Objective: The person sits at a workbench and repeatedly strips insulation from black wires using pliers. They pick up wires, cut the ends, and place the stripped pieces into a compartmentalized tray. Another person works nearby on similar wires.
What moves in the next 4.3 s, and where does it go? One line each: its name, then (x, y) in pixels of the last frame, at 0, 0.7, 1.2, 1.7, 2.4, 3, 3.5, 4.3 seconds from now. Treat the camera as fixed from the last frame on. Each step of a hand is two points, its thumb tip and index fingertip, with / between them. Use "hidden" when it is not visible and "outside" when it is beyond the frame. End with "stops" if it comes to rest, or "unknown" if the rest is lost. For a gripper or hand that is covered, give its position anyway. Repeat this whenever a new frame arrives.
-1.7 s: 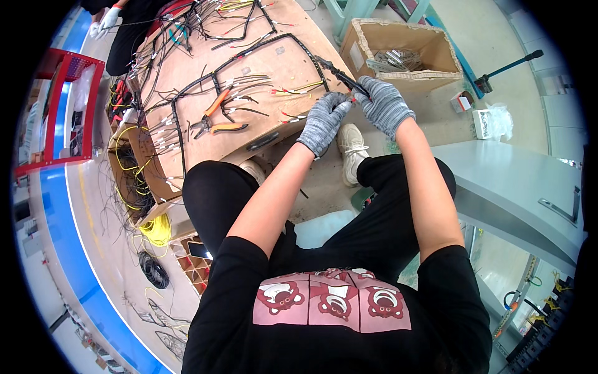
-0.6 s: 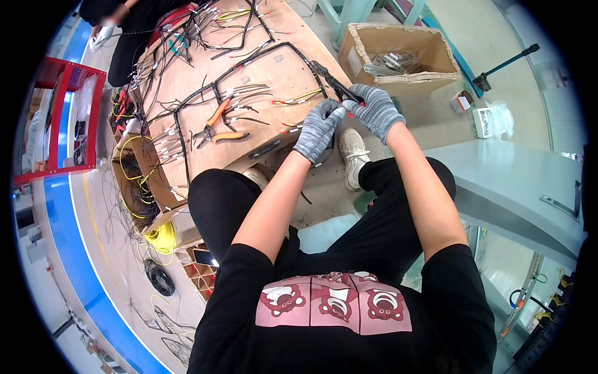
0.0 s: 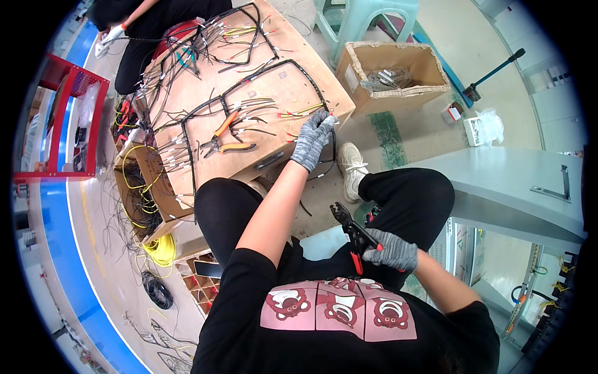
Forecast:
black crimping pliers with red handles: (355, 232) (352, 128) (349, 126) (346, 132) (374, 129) (321, 169) (340, 175) (374, 137)
left hand: (333, 118)/(333, 119) (325, 121)/(326, 120) (327, 121)/(328, 121) (324, 123)/(325, 123) (276, 141)/(289, 136) (302, 187)/(307, 169) (304, 191)/(307, 184) (285, 154)/(289, 154)
right hand: (364, 255)/(361, 245) (379, 150)/(380, 115) (376, 146)/(372, 121) (368, 150)/(364, 136) (356, 153)/(356, 151) (310, 197)/(313, 187) (326, 196)/(330, 193) (354, 162)/(352, 157)

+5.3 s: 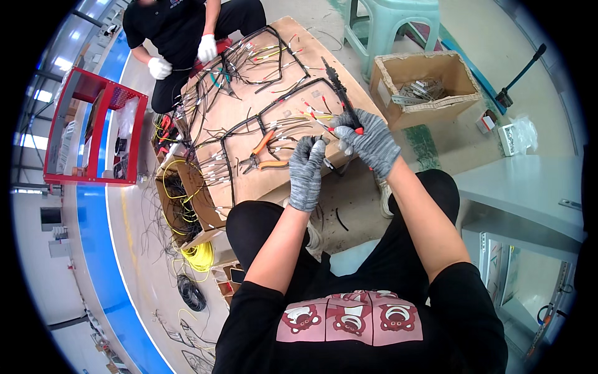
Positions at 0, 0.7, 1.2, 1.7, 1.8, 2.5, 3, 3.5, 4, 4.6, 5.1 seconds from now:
black crimping pliers with red handles: (342, 95) (339, 103) (340, 109) (336, 112) (332, 114) (392, 243) (367, 249) (363, 272) (363, 154) (351, 158) (352, 156)
black branched wire harness: (278, 101) (278, 101) (279, 101) (279, 99) (279, 100) (277, 98) (252, 115) (273, 97) stops
left hand: (322, 144)/(325, 147) (327, 149)/(327, 152) (336, 153)/(333, 157) (338, 155)/(342, 153) (340, 153)/(344, 151) (327, 149)/(332, 150) (325, 147)/(329, 143) (324, 148)/(331, 150) (325, 156)/(325, 151) (326, 156)/(331, 156) (327, 155)/(331, 151)
right hand: (339, 130)/(336, 127) (344, 135)/(343, 129) (345, 139)/(343, 136) (346, 140)/(341, 134) (344, 141)/(341, 133) (397, 263)/(398, 235) (374, 275)/(368, 260) (373, 310)/(358, 278) (391, 184)/(383, 145) (384, 180)/(372, 143) (381, 174)/(372, 150)

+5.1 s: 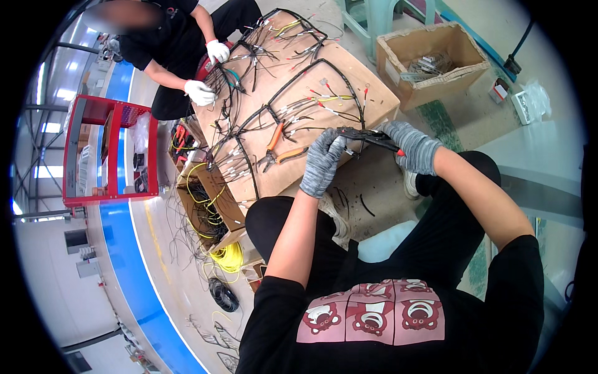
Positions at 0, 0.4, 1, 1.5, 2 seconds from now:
black crimping pliers with red handles: (368, 137) (370, 136) (385, 133) (377, 121) (372, 129)
left hand: (343, 140)/(346, 135) (347, 143)/(347, 137) (355, 133)/(355, 133) (334, 132)/(340, 129) (341, 131)/(343, 132)
right hand: (400, 153)/(388, 130) (394, 143)/(387, 128) (396, 149)/(390, 132) (385, 144)/(388, 144) (381, 146)/(382, 141)

